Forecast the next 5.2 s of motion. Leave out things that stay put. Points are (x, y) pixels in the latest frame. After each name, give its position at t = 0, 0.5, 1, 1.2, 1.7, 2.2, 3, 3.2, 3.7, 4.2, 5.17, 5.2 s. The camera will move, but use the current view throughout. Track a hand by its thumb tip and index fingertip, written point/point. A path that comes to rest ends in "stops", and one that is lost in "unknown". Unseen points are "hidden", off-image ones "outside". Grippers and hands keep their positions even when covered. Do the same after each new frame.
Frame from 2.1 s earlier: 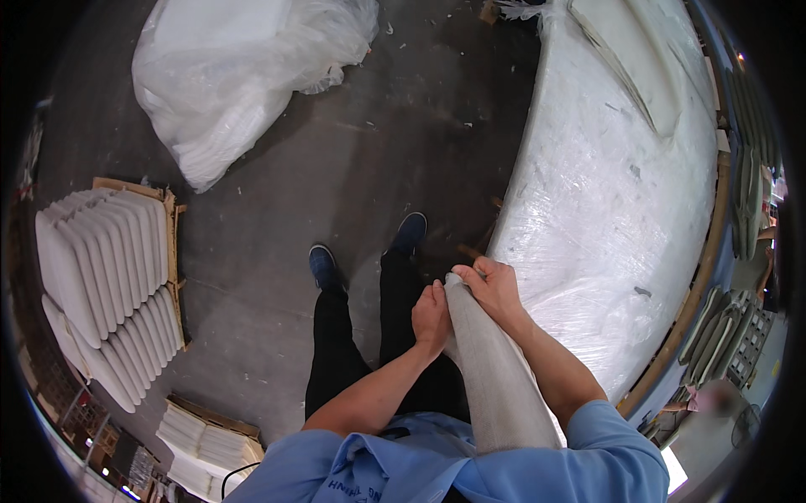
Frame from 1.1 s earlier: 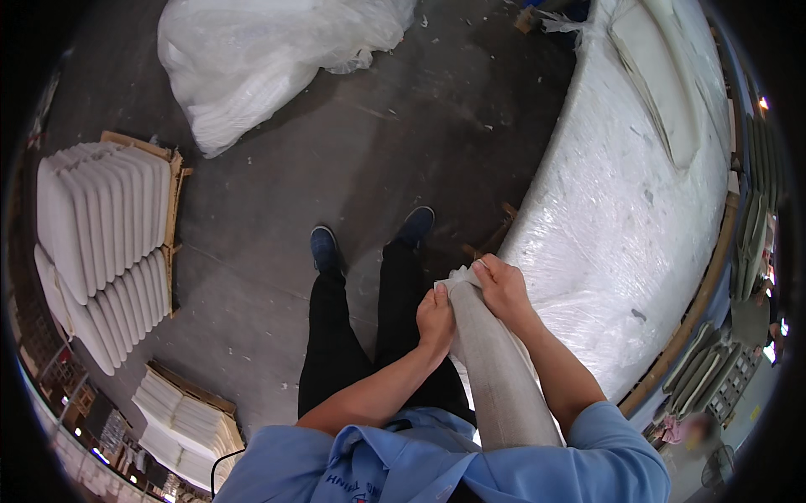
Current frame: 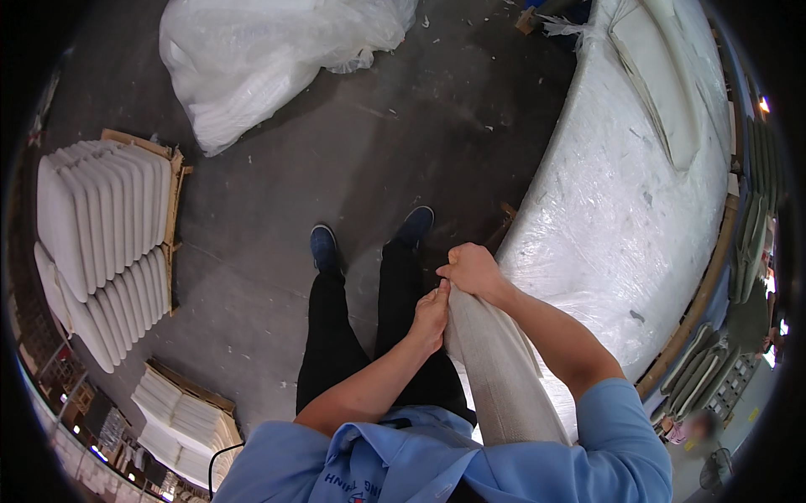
light grey fabric-covered cushion: (500, 371) (489, 381) (477, 378) (482, 380) (471, 381) (501, 368) (510, 370) (509, 376) (501, 414) (513, 403) (527, 399) (536, 407)
left hand: (444, 278)/(459, 289) (444, 274)/(457, 288) (444, 269)/(457, 285) (448, 269)/(461, 284) (451, 272)/(461, 282) (445, 274)/(452, 281) (458, 284)/(487, 299) (455, 278)/(481, 291) (484, 376)/(497, 384) (442, 398)/(456, 367) (513, 379)/(514, 362) (530, 387)/(530, 363)
right hand: (441, 267)/(456, 270) (449, 261)/(449, 260) (447, 255)/(448, 256) (446, 252)/(447, 252) (447, 250)/(449, 253) (454, 246)/(463, 252) (443, 236)/(465, 251) (446, 235)/(461, 243) (518, 487)/(541, 430) (528, 454)/(572, 441) (518, 465)/(566, 464) (519, 468)/(566, 469)

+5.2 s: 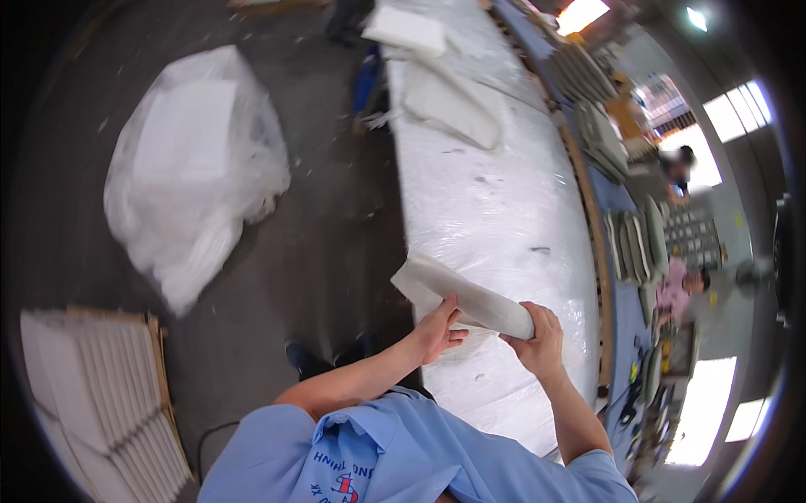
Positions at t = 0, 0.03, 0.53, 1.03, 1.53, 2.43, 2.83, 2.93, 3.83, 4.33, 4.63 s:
light grey fabric-covered cushion: (472, 302) (480, 301) (564, 354) (565, 356) (566, 353) (560, 370) (550, 373) (552, 371) (569, 357) (575, 354) (578, 353)
left hand: (453, 295)/(459, 304) (463, 289)/(466, 296) (544, 347)/(542, 341) (550, 351)/(550, 342) (536, 365)/(541, 344) (479, 410)/(515, 371) (460, 410)/(483, 378) (474, 402)/(484, 374) (561, 361)/(557, 347) (572, 350)/(560, 342) (577, 352)/(569, 339)
right hand: (508, 340)/(526, 308) (511, 342)/(532, 312) (545, 382)/(554, 370) (557, 377)/(560, 363) (552, 373)/(558, 361) (527, 406)/(548, 399) (527, 422)/(546, 412) (527, 418)/(547, 410) (575, 374)/(568, 365) (577, 379)/(572, 369) (579, 375)/(576, 364)

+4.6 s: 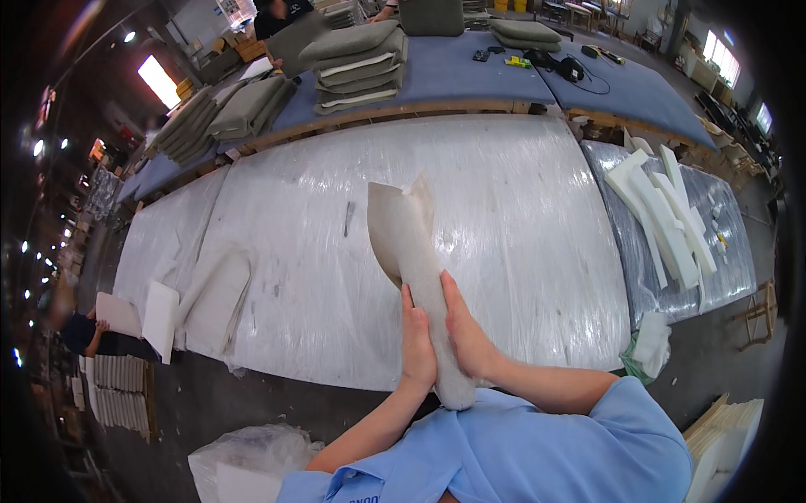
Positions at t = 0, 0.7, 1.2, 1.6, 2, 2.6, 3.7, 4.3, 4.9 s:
light grey fabric-covered cushion: (424, 284) (420, 286) (419, 295) (421, 282) (423, 285) (416, 294) (411, 280) (410, 292) (395, 282)
left hand: (413, 305)/(409, 281) (386, 246)/(385, 233) (367, 220)/(359, 213) (360, 188)/(367, 188) (366, 194)/(371, 190) (352, 190)/(363, 190) (353, 229)/(353, 220) (359, 240)/(353, 232) (380, 279)/(373, 264)
right hand: (447, 305)/(447, 270) (419, 239)/(417, 222) (396, 219)/(398, 204) (393, 174)/(388, 171) (377, 176)/(383, 171) (353, 178)/(358, 168) (364, 194)/(369, 182) (357, 218)/(365, 194) unknown

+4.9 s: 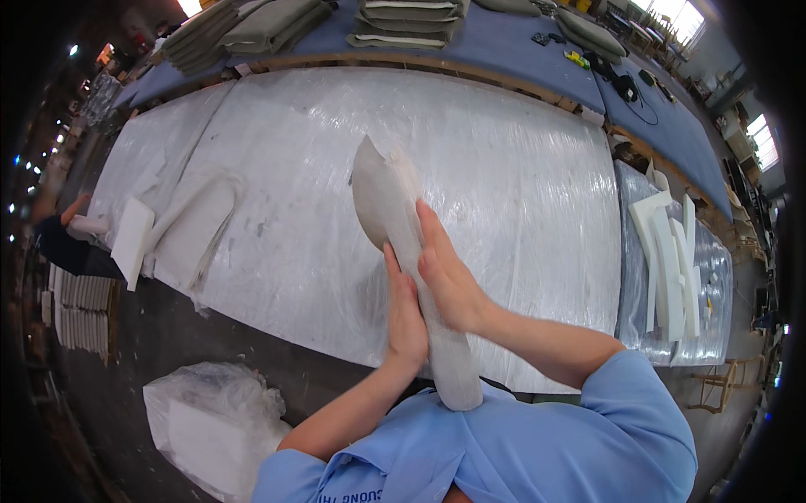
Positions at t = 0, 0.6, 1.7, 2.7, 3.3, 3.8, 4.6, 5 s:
light grey fabric-covered cushion: (416, 270) (411, 285) (418, 275) (423, 275) (461, 263) (463, 263) (480, 256) (500, 273)
left hand: (402, 266)/(390, 238) (405, 326)/(397, 283) (390, 153)/(373, 138) outside outside outside (456, 343)/(462, 359) (457, 340)/(474, 350)

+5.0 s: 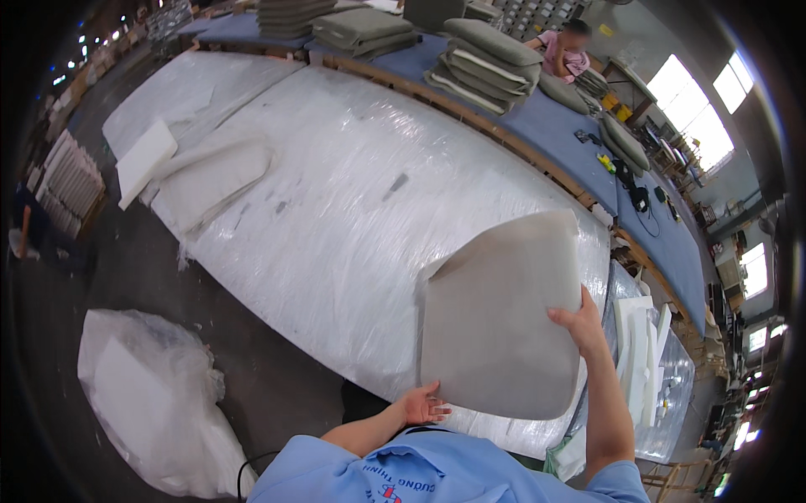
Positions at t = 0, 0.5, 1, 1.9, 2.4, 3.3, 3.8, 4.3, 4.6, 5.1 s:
light grey fabric-covered cushion: (501, 321) (433, 319) (464, 351) (495, 358) (441, 353) (373, 307) (303, 371) (302, 367) (284, 358) (347, 337)
left hand: (438, 375)/(448, 391) (362, 308)/(351, 273) (428, 405)/(434, 349) (435, 447)/(439, 405) (376, 448)/(338, 402) (403, 365)/(355, 311) (272, 385)/(233, 352) (300, 411)/(274, 384) (299, 393)/(269, 363) (308, 385)/(300, 383)
right hand: (551, 315)/(567, 282) (467, 381)/(456, 369) (479, 363)/(500, 336) (499, 313)/(517, 299) (507, 314)/(505, 314) (404, 400)/(429, 336) (412, 385)/(392, 360) (390, 358)/(359, 333) (281, 328)/(276, 326) (291, 358)/(299, 352)

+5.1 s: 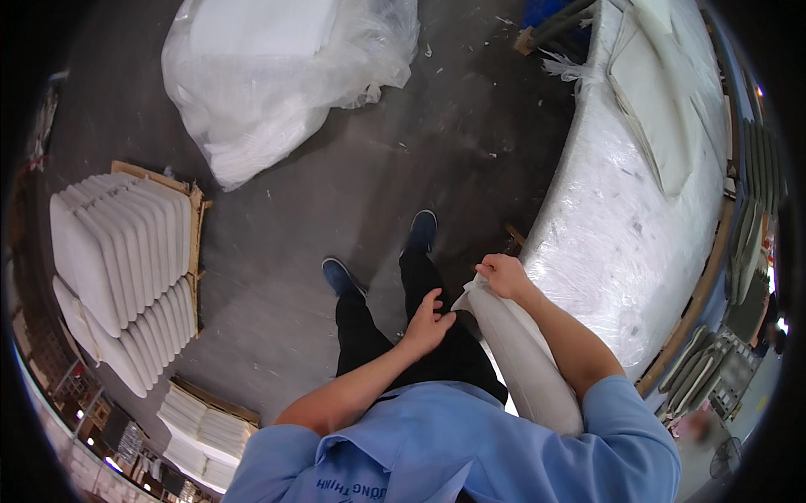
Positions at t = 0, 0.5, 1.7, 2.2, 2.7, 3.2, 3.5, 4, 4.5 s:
light grey fabric-covered cushion: (523, 356) (528, 361) (503, 374) (486, 375) (474, 382) (461, 380) (485, 385) (504, 405) (512, 431)
left hand: (458, 317)/(450, 292) (461, 289)/(466, 287) (461, 273)/(462, 284) (459, 257)/(460, 274) (454, 265)/(450, 276) (482, 292)/(480, 295) (476, 286)/(475, 290) (472, 354)/(468, 324) (511, 379)/(511, 357)
right hand: (476, 266)/(483, 270) (465, 271)/(487, 282) (466, 264)/(468, 264) (468, 262)/(471, 260) (469, 256)/(471, 257) (453, 249)/(460, 251) (548, 323)/(543, 309) (561, 464)/(566, 454) (538, 469)/(537, 462)

